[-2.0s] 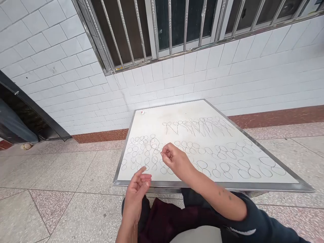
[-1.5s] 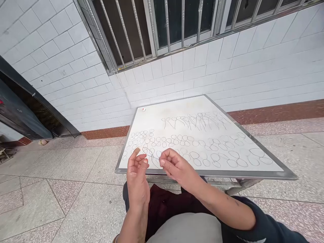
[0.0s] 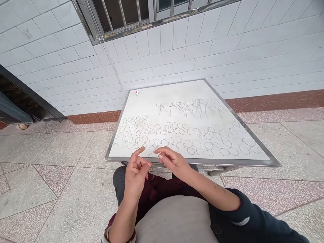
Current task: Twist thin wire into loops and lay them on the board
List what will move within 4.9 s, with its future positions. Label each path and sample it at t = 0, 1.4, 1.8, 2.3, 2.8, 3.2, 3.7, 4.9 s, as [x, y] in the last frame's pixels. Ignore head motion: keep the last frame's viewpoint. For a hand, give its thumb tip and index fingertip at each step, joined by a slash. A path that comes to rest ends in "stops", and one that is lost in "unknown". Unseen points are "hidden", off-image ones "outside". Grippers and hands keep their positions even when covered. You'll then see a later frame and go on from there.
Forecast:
thin looped wire: [151, 169] [160, 162] [163, 153] [161, 157] [157, 160] [157, 160] [155, 158] [153, 159]
left hand: [150, 162]/[144, 149] [152, 155]/[155, 138] [158, 155]/[150, 144] [157, 155]/[151, 147] [155, 156]/[149, 148] [155, 156]/[149, 148] [150, 155]/[142, 147] [141, 154]/[133, 146]
right hand: [160, 156]/[155, 155] [166, 160]/[165, 163] [168, 154]/[167, 154] [164, 159]/[162, 160] [166, 163]/[158, 162] [165, 164]/[158, 162] [164, 164]/[157, 160] [166, 163]/[161, 163]

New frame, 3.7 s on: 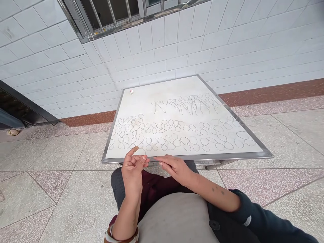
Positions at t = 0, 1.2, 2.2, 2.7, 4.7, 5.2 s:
thin looped wire: [151, 159] [149, 159] [148, 158] [147, 160] [156, 162] [156, 165]
left hand: [145, 155]/[138, 147] [136, 155]/[128, 147] [136, 155]/[128, 148] [141, 156]/[132, 149] unknown
right hand: [161, 163]/[153, 160] [163, 162]/[158, 163] [162, 162]/[159, 158] [157, 161]/[150, 161] [156, 160]/[154, 160] [154, 160]/[151, 160]

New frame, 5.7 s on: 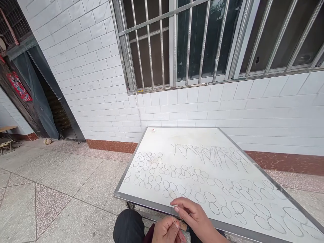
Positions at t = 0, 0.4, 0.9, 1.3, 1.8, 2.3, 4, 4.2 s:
thin looped wire: [180, 219] [183, 234] [182, 234] [169, 210] [157, 214] [154, 218] [180, 147] [181, 147]
right hand: [176, 206]/[171, 207] [169, 204]/[170, 211] [166, 208]/[165, 211] [171, 198]/[168, 201] [164, 219]/[164, 230] [165, 226]/[164, 234] [185, 151]/[187, 151] [186, 152]/[188, 152]

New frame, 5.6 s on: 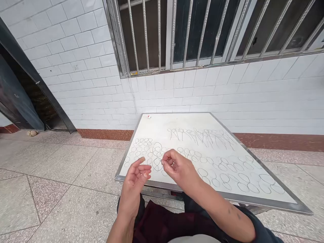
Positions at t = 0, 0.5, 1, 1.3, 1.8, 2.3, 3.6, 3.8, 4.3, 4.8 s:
thin looped wire: [157, 156] [178, 172] [176, 173] [172, 174] [169, 173] [168, 173] [166, 183] [167, 190] [165, 187] [171, 184]
left hand: [146, 173]/[144, 161] [172, 176]/[164, 161] [170, 178]/[161, 162] [167, 180]/[159, 164] [166, 177]/[157, 162] [166, 176]/[158, 163] [159, 172]/[149, 160] [166, 173]/[156, 159] [160, 170]/[148, 157] [165, 171]/[150, 154]
right hand: [164, 162]/[164, 163] [181, 175]/[182, 176] [182, 178]/[181, 175] [180, 178]/[176, 179] [177, 177]/[173, 179] [175, 178]/[171, 180] [178, 181]/[179, 195] [173, 200]/[170, 202] [175, 205]/[173, 209] [180, 197]/[178, 203]

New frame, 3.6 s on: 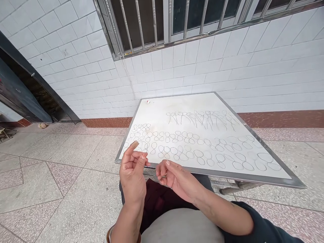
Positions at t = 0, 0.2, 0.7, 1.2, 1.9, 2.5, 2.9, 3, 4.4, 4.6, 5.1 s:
thin looped wire: [151, 164] [152, 169] [150, 167] [157, 164] [163, 159] [164, 159] [165, 160] [166, 160] [173, 182] [177, 180] [163, 164]
left hand: [144, 154]/[136, 144] [151, 155]/[142, 142] [145, 153]/[133, 141] [149, 154]/[137, 139] [161, 159]/[150, 144] [163, 162]/[156, 147] [166, 165]/[158, 151] [167, 166]/[159, 152] [163, 161]/[157, 145] [162, 160]/[156, 147] [158, 158]/[152, 149]
right hand: [163, 162]/[164, 174] [157, 178]/[156, 179] [159, 182]/[158, 185] [166, 175]/[165, 180] [165, 157]/[165, 159] [166, 156]/[167, 160] [168, 156]/[169, 161] [168, 156]/[170, 161] [164, 160]/[164, 161] [163, 159]/[163, 162] [165, 165]/[164, 167]

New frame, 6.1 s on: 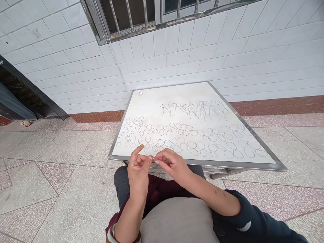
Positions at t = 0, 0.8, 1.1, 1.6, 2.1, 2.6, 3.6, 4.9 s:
thin looped wire: [154, 159] [153, 160] [153, 160] [150, 160] [150, 157] [155, 159] [163, 161] [160, 162]
left hand: [151, 155]/[144, 146] [150, 154]/[143, 145] [150, 154]/[144, 146] [142, 150]/[134, 142] [143, 152]/[133, 141] [157, 159]/[148, 145] [165, 164]/[157, 147] [160, 164]/[150, 154]
right hand: [157, 161]/[156, 161] [159, 162]/[154, 163] [160, 163]/[154, 164] [158, 166]/[153, 165] [158, 163]/[156, 159] [156, 155]/[154, 157] [163, 152]/[165, 155] [159, 155]/[160, 153]

